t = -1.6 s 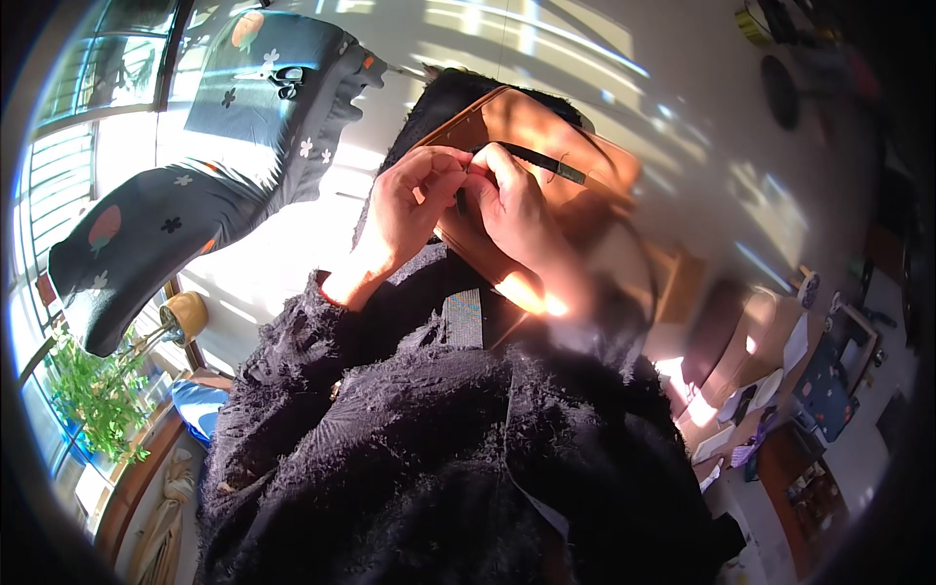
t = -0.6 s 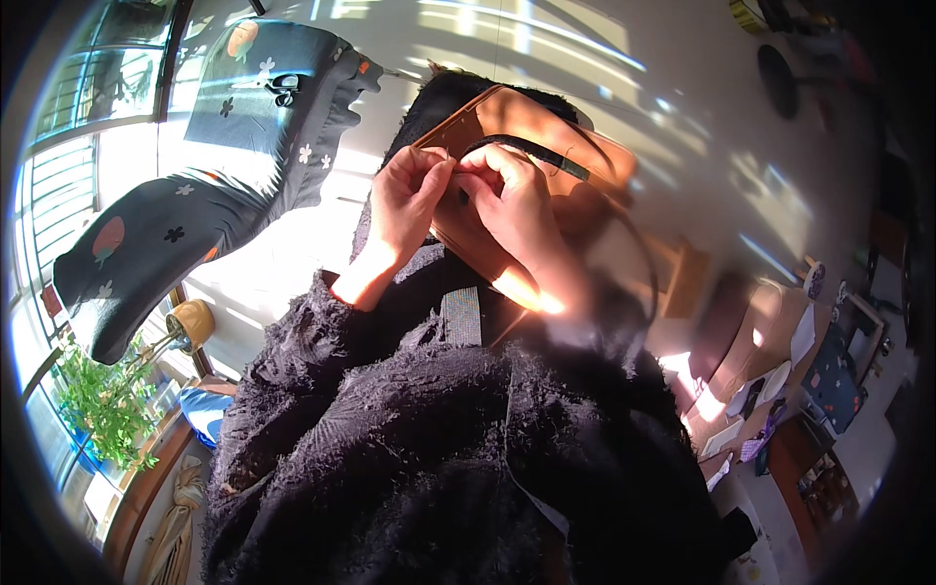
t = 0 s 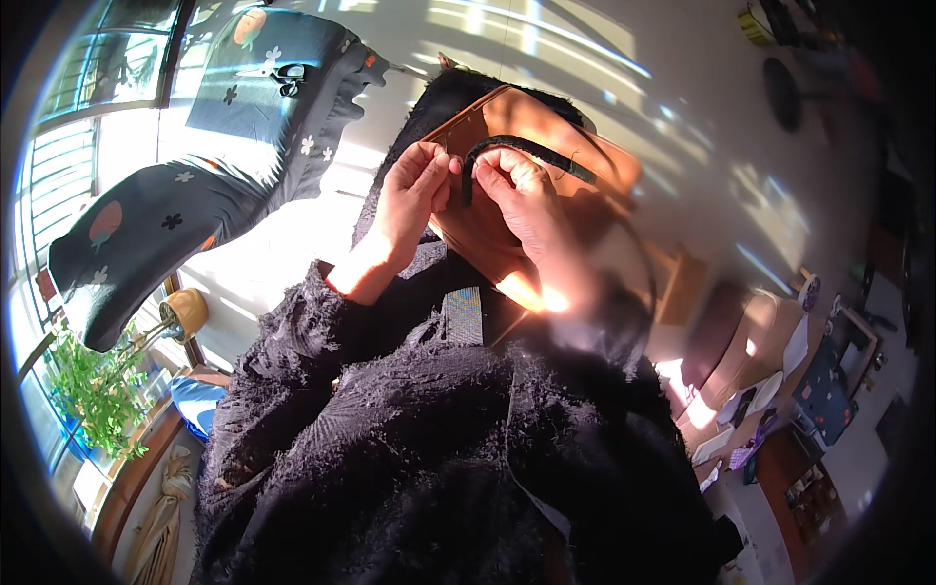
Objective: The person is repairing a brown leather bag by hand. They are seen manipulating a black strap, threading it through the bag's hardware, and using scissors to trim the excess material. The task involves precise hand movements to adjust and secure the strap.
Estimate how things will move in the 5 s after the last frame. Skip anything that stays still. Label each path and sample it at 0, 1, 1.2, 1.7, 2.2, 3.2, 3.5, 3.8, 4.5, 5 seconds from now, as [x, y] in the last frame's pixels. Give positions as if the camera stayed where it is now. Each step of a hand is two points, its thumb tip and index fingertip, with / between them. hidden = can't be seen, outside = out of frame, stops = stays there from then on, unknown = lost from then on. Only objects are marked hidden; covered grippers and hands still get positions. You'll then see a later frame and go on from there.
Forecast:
black strap: [512, 142] [527, 151] [529, 150] [527, 154] [526, 156] [528, 152] [546, 155] [542, 152] [525, 148] [525, 148]
left hand: [444, 154]/[449, 161] [448, 173]/[447, 166] [449, 177]/[449, 169] [457, 174]/[457, 166] [448, 167]/[454, 152] [468, 196]/[480, 156] [471, 194]/[484, 156] [472, 194]/[481, 155] [473, 189]/[480, 157] [471, 179]/[471, 173]
right hand: [477, 164]/[472, 172] [465, 167]/[465, 169] [471, 165]/[470, 166] [465, 173]/[463, 171] [466, 170]/[462, 172] [485, 176]/[476, 174] [492, 175]/[486, 165] [492, 173]/[495, 163] stops

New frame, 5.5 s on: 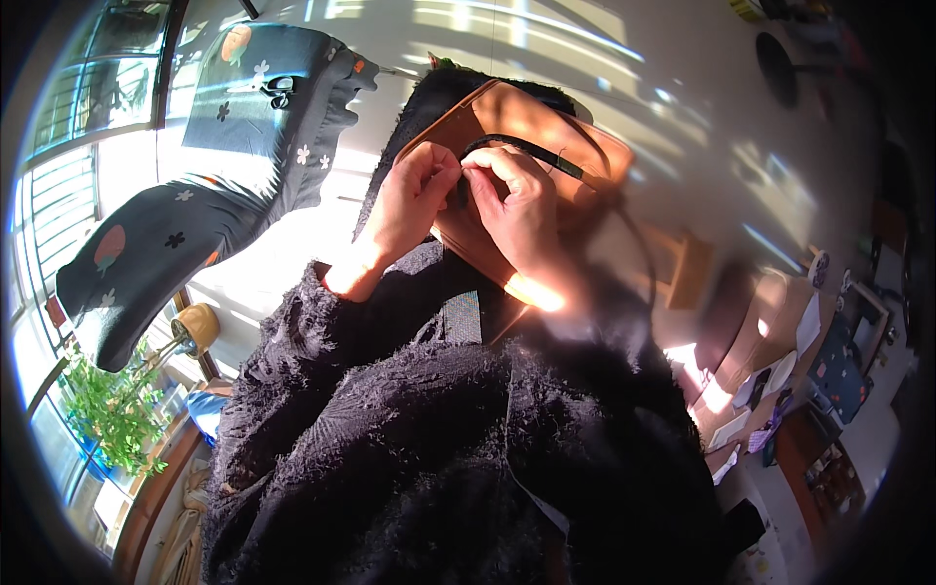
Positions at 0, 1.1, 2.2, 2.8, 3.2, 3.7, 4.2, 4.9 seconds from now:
black strap: [509, 140] [509, 142] [514, 141] [514, 135] [514, 135] [524, 145] [520, 144] [541, 153]
left hand: [453, 171]/[455, 171] [437, 160]/[445, 167] [434, 153]/[438, 160] [427, 160]/[427, 164] [446, 159]/[449, 149] [442, 158]/[444, 150] [443, 147]/[448, 138] [458, 180]/[460, 162]

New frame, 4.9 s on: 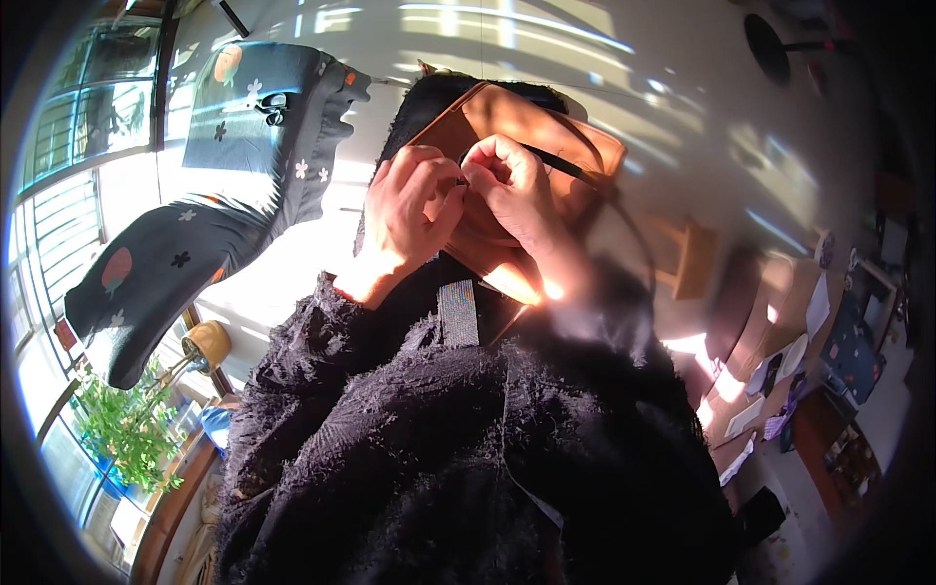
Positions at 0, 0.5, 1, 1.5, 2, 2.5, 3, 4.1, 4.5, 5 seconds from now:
brown leather bag: [559, 190] [559, 190] [559, 190] [559, 190] [559, 190] [559, 190] [478, 228] [495, 233] [498, 231] [507, 215]
black strap: [534, 152] [539, 152] [537, 154] [542, 153] [544, 154] [544, 153] [549, 153] [575, 77] [566, 81] [566, 80]
left hand: [452, 184]/[454, 166] [462, 187]/[466, 161] [462, 187]/[465, 164] [475, 171]/[472, 165] [476, 167]/[472, 166] [470, 161]/[474, 149] [485, 173]/[474, 165] [515, 127]/[509, 114] [506, 138]/[505, 113] [505, 137]/[504, 113]
right hand: [466, 169]/[468, 166] [480, 171]/[478, 161] [482, 167]/[482, 163] [491, 162]/[491, 160] [493, 162]/[497, 157] [497, 160]/[499, 154] [496, 157]/[502, 153] [530, 134]/[534, 111] [538, 120]/[529, 116] [527, 125]/[526, 126]

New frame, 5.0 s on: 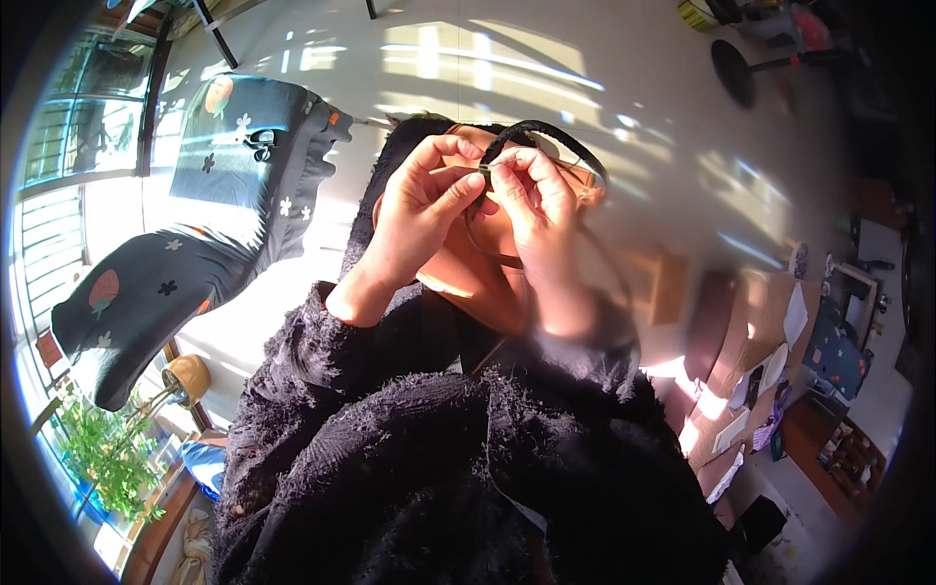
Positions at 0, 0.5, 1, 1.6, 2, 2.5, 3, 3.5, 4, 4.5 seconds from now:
brown leather bag: [483, 246] [478, 242] [468, 236] [467, 231] [466, 231] stops
black strap: [532, 126] [524, 124] [511, 126] [501, 127] [498, 126] [492, 131] stops
left hand: [478, 180]/[478, 158] [470, 181]/[474, 157] [469, 168]/[470, 168] [430, 162]/[442, 171] [428, 157]/[442, 166] [422, 164]/[439, 155] [423, 164]/[448, 153] [403, 162]/[430, 169] [444, 198]/[442, 185] [444, 194]/[445, 185]
right hand: [498, 168]/[497, 169] [498, 170]/[492, 171] [476, 178]/[469, 174] [475, 167]/[463, 176] [471, 169]/[465, 170] [465, 172]/[458, 176] [468, 172]/[461, 180] [466, 173]/[458, 185] [479, 172]/[463, 179] [470, 170]/[465, 172]

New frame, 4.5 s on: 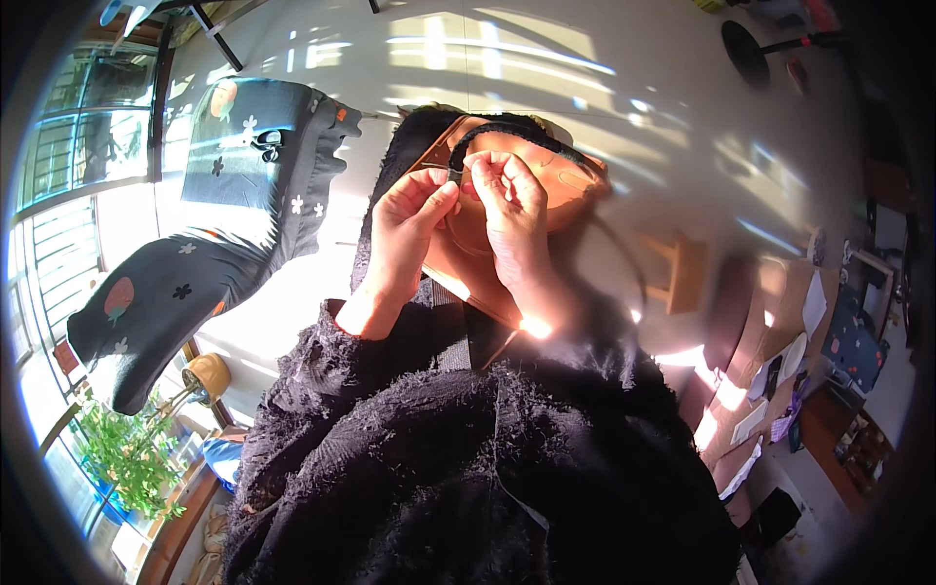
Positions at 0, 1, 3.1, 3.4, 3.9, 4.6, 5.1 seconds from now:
brown leather bag: [468, 227] [465, 226] [481, 236] [488, 231] [495, 216] [470, 227] [459, 223]
black strap: [500, 127] [501, 137] [501, 136] [503, 125] [472, 141] [414, 144] hidden
left hand: [451, 188]/[453, 179] [425, 171]/[427, 176] [454, 195]/[465, 191] [454, 188]/[465, 184] [444, 184]/[458, 184] [400, 190]/[421, 181] [313, 191]/[318, 190]
right hand: [476, 163]/[471, 164] [472, 162]/[464, 164] [484, 165]/[480, 163] [494, 168]/[491, 167] [565, 112]/[559, 100] [488, 131]/[493, 156] [483, 162]/[497, 186]

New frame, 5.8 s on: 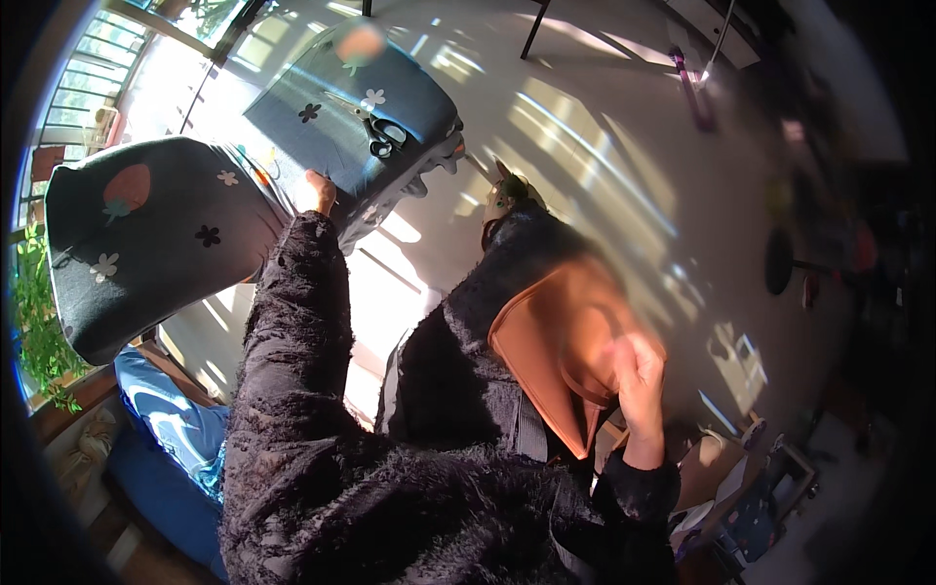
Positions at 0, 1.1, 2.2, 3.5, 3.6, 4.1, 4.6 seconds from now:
brown leather bag: [563, 344] [710, 462] [672, 419] [645, 425] [645, 421] stops
black strap: hidden [796, 400] [725, 381] [693, 419] [691, 413] [687, 414] [683, 414]
left hand: [325, 173]/[319, 176] [724, 466]/[718, 450] [671, 401]/[681, 388] [657, 393]/[650, 399] [654, 388]/[644, 397] [663, 388]/[646, 405] [663, 388]/[650, 401]
right hand: [620, 339]/[609, 358] [765, 455]/[735, 465] [705, 411]/[706, 410] [715, 438]/[717, 435] [707, 432]/[711, 430] [692, 430]/[699, 430] [688, 427]/[695, 429]

